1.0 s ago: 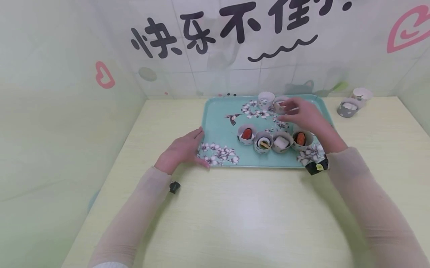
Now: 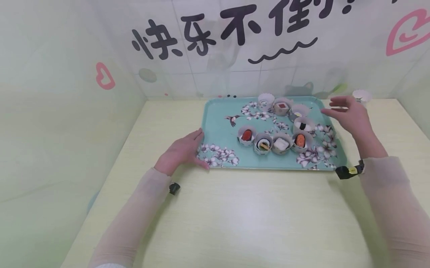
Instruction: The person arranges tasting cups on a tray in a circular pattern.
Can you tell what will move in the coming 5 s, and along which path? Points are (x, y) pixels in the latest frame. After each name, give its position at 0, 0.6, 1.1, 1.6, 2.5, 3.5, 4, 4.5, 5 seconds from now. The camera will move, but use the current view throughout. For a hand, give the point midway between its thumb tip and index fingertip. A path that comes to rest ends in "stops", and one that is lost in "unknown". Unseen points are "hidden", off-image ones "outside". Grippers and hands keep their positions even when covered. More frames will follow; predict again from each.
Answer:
gray dotted paper cup with white sushi: (347, 111) (347, 111) (347, 111) (347, 111) (346, 110) (341, 102) (324, 98) (295, 99) (264, 107)
right hand: (320, 103) (344, 99) (355, 98) (353, 104) (348, 107) (343, 99) (325, 94) (292, 93) (259, 104)

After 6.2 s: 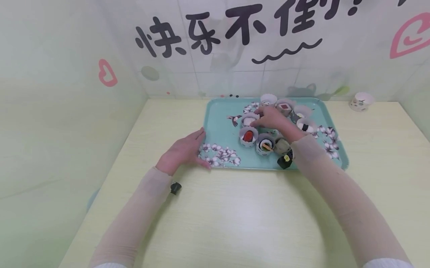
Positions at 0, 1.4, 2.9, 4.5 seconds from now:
right hand: (246, 118) (292, 101) (359, 98) (362, 93)

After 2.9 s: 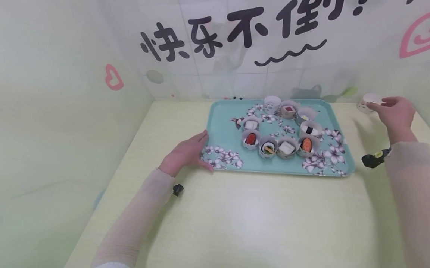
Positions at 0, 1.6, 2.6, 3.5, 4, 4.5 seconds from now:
white patterned paper cup: (369, 103) (367, 99) (340, 93) (296, 99) (268, 106) (257, 113)
right hand: (366, 100) (370, 94) (339, 89) (290, 94) (263, 104) (259, 108)

